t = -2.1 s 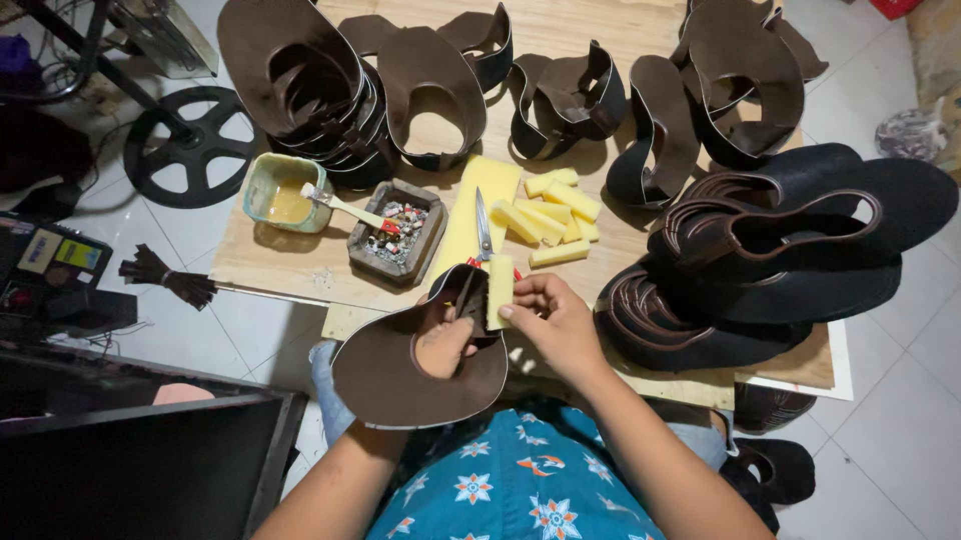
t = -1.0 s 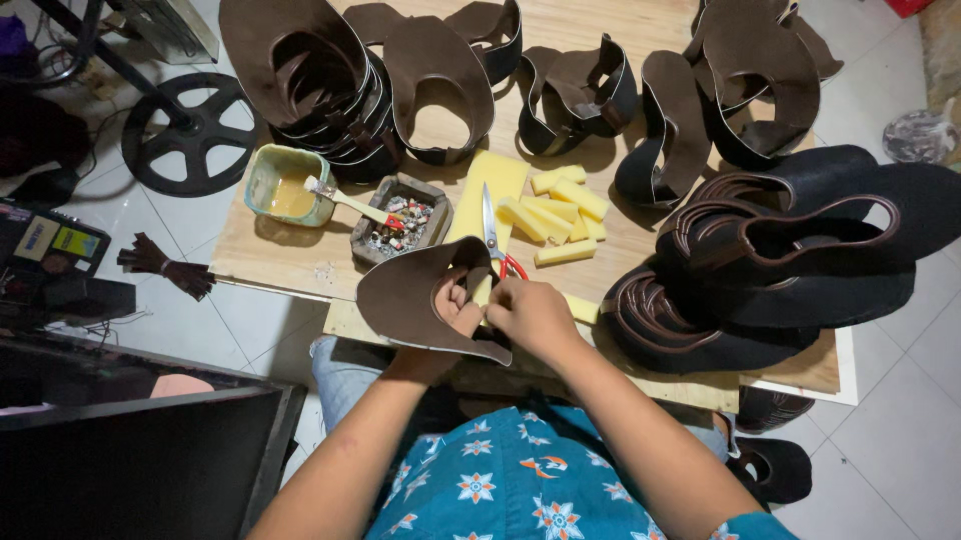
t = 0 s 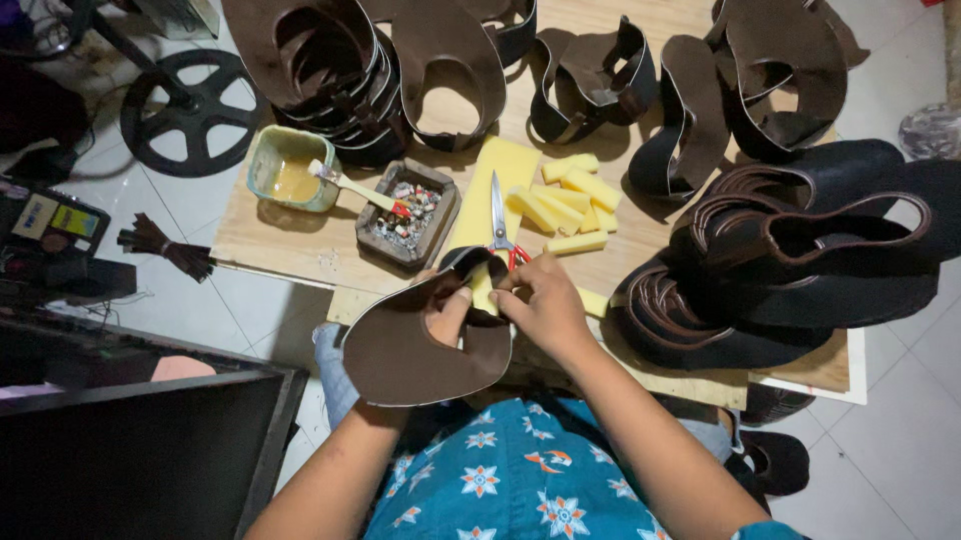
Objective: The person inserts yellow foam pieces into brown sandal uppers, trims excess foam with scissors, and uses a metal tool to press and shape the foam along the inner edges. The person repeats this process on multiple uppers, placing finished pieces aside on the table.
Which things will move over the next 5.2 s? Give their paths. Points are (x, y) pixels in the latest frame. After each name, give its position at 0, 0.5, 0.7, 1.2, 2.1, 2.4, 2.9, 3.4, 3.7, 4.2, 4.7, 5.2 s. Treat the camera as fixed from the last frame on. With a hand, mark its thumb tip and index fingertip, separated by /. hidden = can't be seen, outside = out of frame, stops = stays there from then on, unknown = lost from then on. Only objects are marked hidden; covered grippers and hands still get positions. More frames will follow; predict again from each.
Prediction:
brown and black shoe upper: (426, 339) (461, 395) (461, 402) (454, 397) (495, 384) (521, 388) (489, 416) (478, 384) (439, 406) (426, 343) (382, 354) (384, 345)
yellow foam strip: (483, 291) (496, 312) (501, 321) (508, 351) hidden hidden hidden hidden hidden hidden hidden hidden
red-handled scissors: (500, 235) (500, 235) (500, 235) (500, 235) (500, 235) (500, 235) (500, 235) (500, 235) (500, 235) (498, 251) (551, 325) (554, 410)
left hand: (477, 303)/(480, 276) (511, 371)/(513, 343) (495, 338)/(500, 335) (525, 389)/(515, 345) (481, 341)/(485, 318) (500, 350)/(515, 355) (499, 344)/(503, 332) (499, 348)/(511, 341) (480, 366)/(497, 344) (446, 329)/(464, 307) (430, 328)/(449, 301) (433, 332)/(450, 299)
right hand: (496, 297)/(509, 291) (517, 323)/(523, 316) (508, 340)/(519, 328) (506, 342)/(514, 329) (527, 351)/(524, 333) (524, 350)/(522, 322) (537, 350)/(515, 343) (517, 355)/(542, 361) (531, 342)/(536, 343) (489, 291)/(521, 257) (585, 363)/(577, 326) (607, 443)/(593, 425)

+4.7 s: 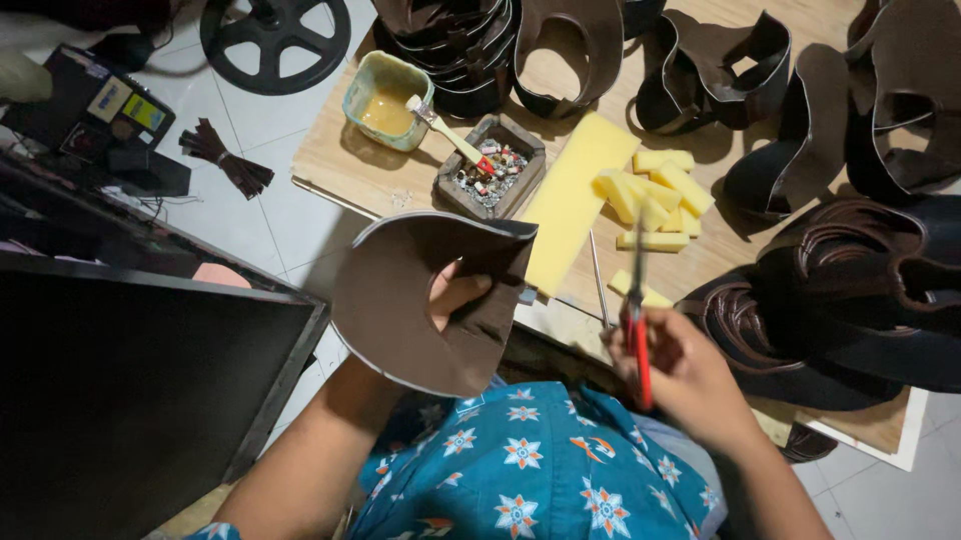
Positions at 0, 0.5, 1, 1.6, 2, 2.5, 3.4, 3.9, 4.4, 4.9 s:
brown and black shoe upper: (431, 303) (437, 295) (446, 299) (442, 309) (436, 318) (431, 322) (367, 335) (377, 351) (383, 335) (402, 340)
yellow foam strip: hidden hidden hidden hidden hidden hidden (483, 314) (489, 324) (486, 312) (502, 328)
red-handled scissors: (637, 312) (616, 396) (614, 398) (613, 402) (612, 402) (610, 404) (553, 241) stops
thin metal rod tool: (598, 279) (598, 279) (598, 279) (598, 279) (598, 279) (598, 279) (598, 279) (598, 279) (593, 282) (596, 313)
left hand: (484, 289)/(507, 267) (487, 293)/(510, 265) (494, 307)/(518, 281) (495, 310)/(516, 289) (495, 311)/(516, 291) (493, 312)/(511, 293) (481, 321)/(496, 292) (491, 330)/(502, 302) (479, 313)/(492, 294) (497, 334)/(514, 314)
right hand: (626, 361)/(625, 322) (632, 442)/(619, 422) (634, 420)/(625, 423) (630, 425)/(620, 427) (630, 427)/(623, 430) (629, 435)/(631, 436) (571, 280)/(580, 258) (596, 292)/(604, 289) (570, 335)/(587, 314) (593, 382)/(575, 348)

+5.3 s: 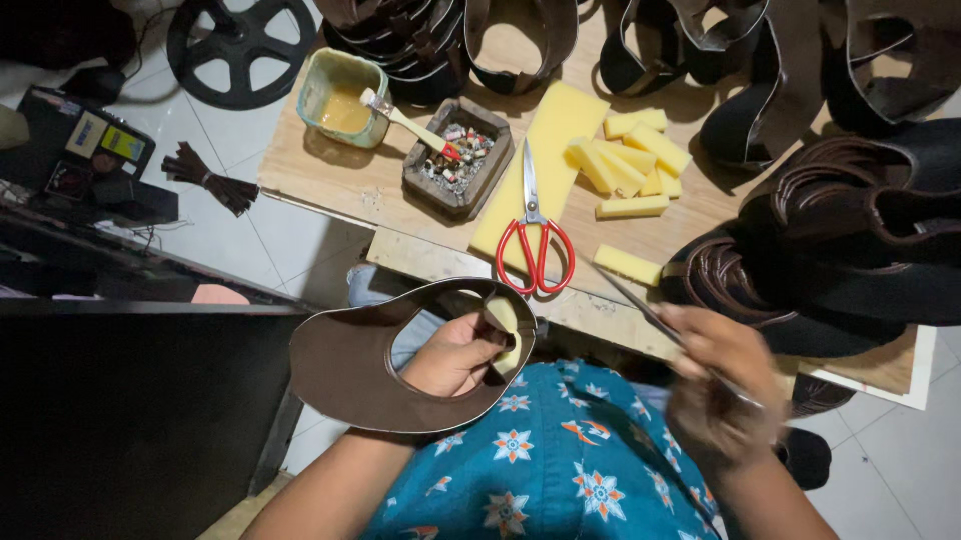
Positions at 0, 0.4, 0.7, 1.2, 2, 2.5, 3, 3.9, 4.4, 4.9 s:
brown and black shoe upper: (405, 357) (413, 360) (411, 364) (423, 363) (423, 361) (419, 362) (416, 364) (423, 353) (467, 337) (513, 348)
yellow foam strip: (506, 333) (515, 346) (514, 347) (519, 358) (514, 357) (513, 360) (512, 371) hidden hidden hidden
thin metal rod tool: (668, 330) (586, 340) (586, 350) (569, 348) (578, 345) (571, 349) (579, 345) (652, 335) hidden hidden
left hand: (504, 340)/(517, 317) (513, 352)/(532, 335) (514, 346)/(531, 338) (514, 366)/(537, 331) (512, 357)/(536, 338) (510, 362)/(535, 337) (510, 364)/(530, 344) (524, 360)/(540, 336) (534, 335)/(543, 301) (539, 352)/(551, 338)
right hand: (666, 360)/(675, 342) (586, 354)/(597, 340) (587, 370)/(603, 355) (560, 365)/(572, 349) (582, 362)/(593, 348) (574, 367)/(585, 354) (581, 365)/(595, 354) (661, 336)/(664, 318) (544, 328)/(574, 322) (552, 327)/(576, 329)

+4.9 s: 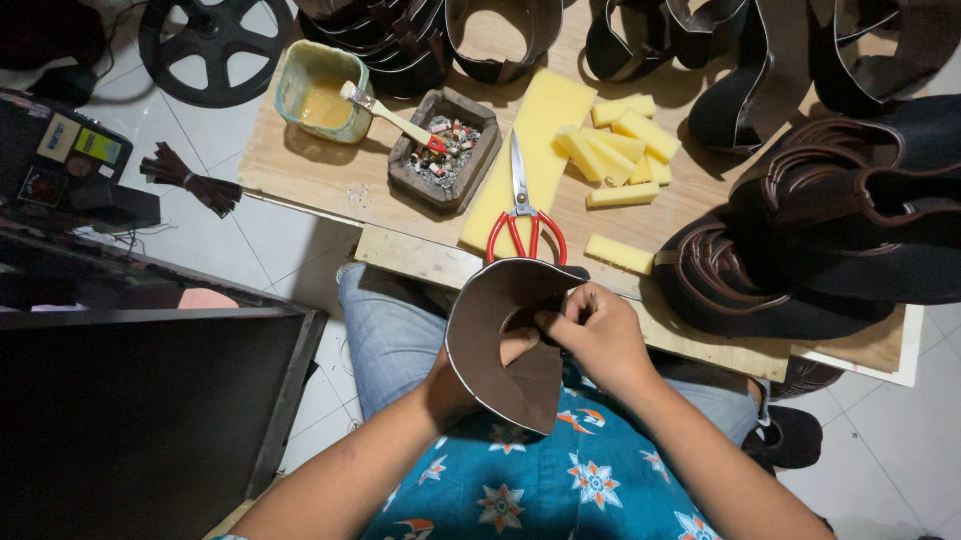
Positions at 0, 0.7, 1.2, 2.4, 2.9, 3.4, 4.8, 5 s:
brown and black shoe upper: (508, 342) (465, 318) (406, 365) (391, 377) (400, 381) (422, 382) (472, 358) (472, 349)
thin metal rod tool: hidden hidden (638, 324) (589, 402) (581, 393) hidden hidden hidden
left hand: (534, 345)/(545, 330) (539, 338)/(545, 288) (506, 302)/(514, 281) (478, 306)/(488, 291) (487, 310)/(494, 298) (495, 288)/(514, 291) (541, 360)/(541, 305) (535, 330)/(540, 299)
right hand: (546, 319)/(570, 320) (541, 309)/(543, 301) (665, 307)/(630, 296) (569, 417)/(576, 403) (553, 404)/(560, 393) (615, 322)/(604, 314) (542, 317)/(544, 311) (539, 314)/(532, 299)

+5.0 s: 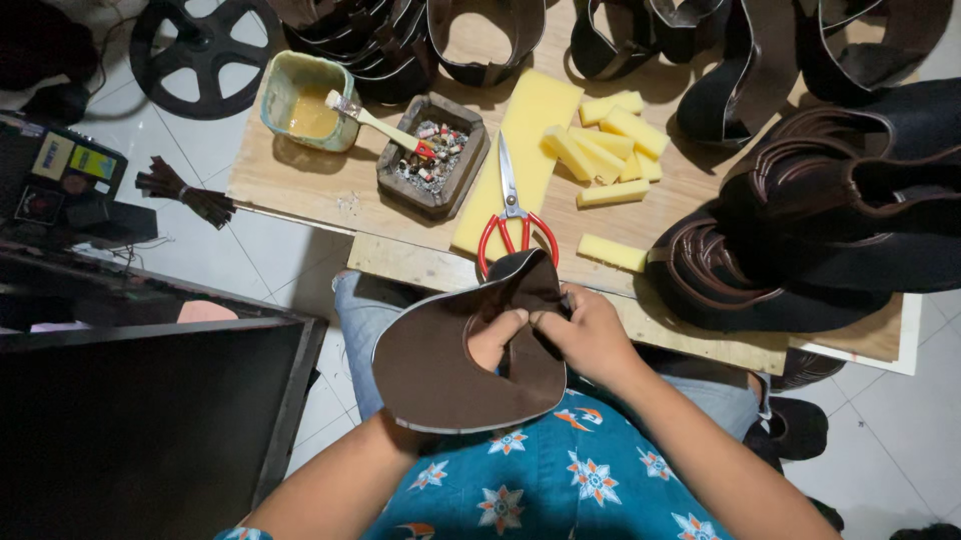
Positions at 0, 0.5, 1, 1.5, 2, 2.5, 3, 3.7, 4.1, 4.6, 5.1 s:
brown and black shoe upper: (468, 353) (407, 328) (406, 354) (414, 350) (419, 341) (463, 365) (482, 371) (455, 293) (458, 353) (449, 344) (469, 354)
yellow foam strip: hidden (513, 300) (514, 322) (519, 322) hidden hidden hidden hidden hidden hidden hidden
thin metal rod tool: hidden (654, 309) (602, 374) (597, 361) (654, 370) hidden hidden hidden hidden hidden hidden
left hand: (530, 331)/(535, 300) (517, 330)/(533, 311) (514, 345)/(532, 334) (518, 358)/(541, 346) (523, 346)/(539, 330) (521, 357)/(533, 321) (521, 339)/(535, 334) (522, 319)/(533, 303) (509, 309)/(527, 302) (512, 304)/(513, 302) (514, 329)/(520, 286)
right hand: (535, 315)/(528, 300) (697, 318)/(664, 295) (596, 386)/(599, 379) (593, 372)/(596, 363) (646, 359)/(629, 357) (533, 340)/(562, 324) (543, 324)/(570, 329) (535, 312)/(531, 311) (527, 323)/(530, 320) (525, 329)/(534, 331) (531, 316)/(529, 305)

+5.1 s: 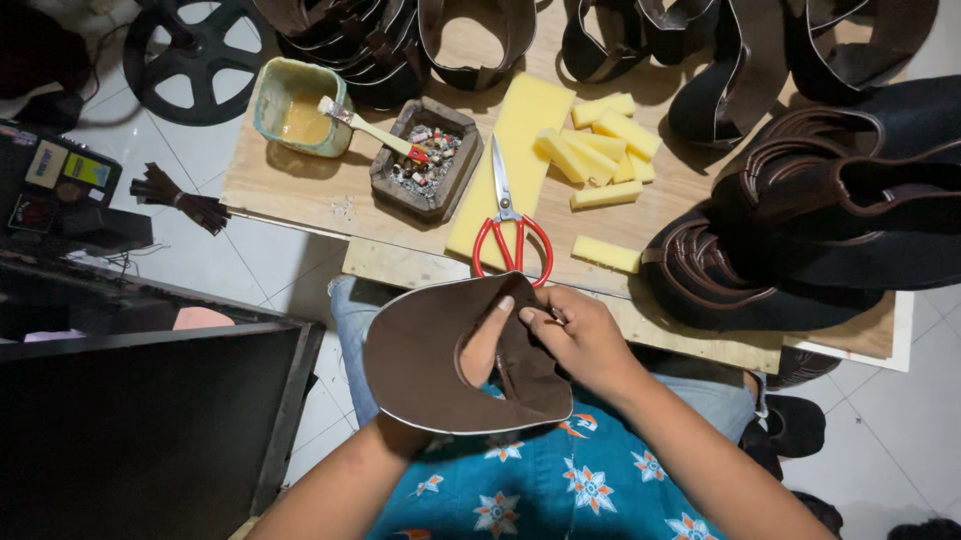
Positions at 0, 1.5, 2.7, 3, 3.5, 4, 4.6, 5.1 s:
brown and black shoe upper: (466, 357) (472, 307) (487, 287) (524, 277) (593, 271) (647, 247) (881, 184) (881, 184)
yellow foam strip: hidden hidden hidden hidden hidden hidden (610, 359) (578, 302)
left hand: (511, 332)/(515, 289) (498, 313)/(492, 278) (460, 305)/(476, 287) (476, 320)/(499, 293) (502, 360)/(511, 292) (518, 330)/(521, 309) (701, 268)/(769, 200) (539, 287)/(542, 247)
right hand: (528, 318)/(525, 308) (550, 321)/(550, 311) (553, 339)/(529, 329) (520, 357)/(512, 329) (522, 355)/(517, 317) (596, 350)/(611, 317) (619, 379)/(622, 371) (590, 309)/(586, 309)

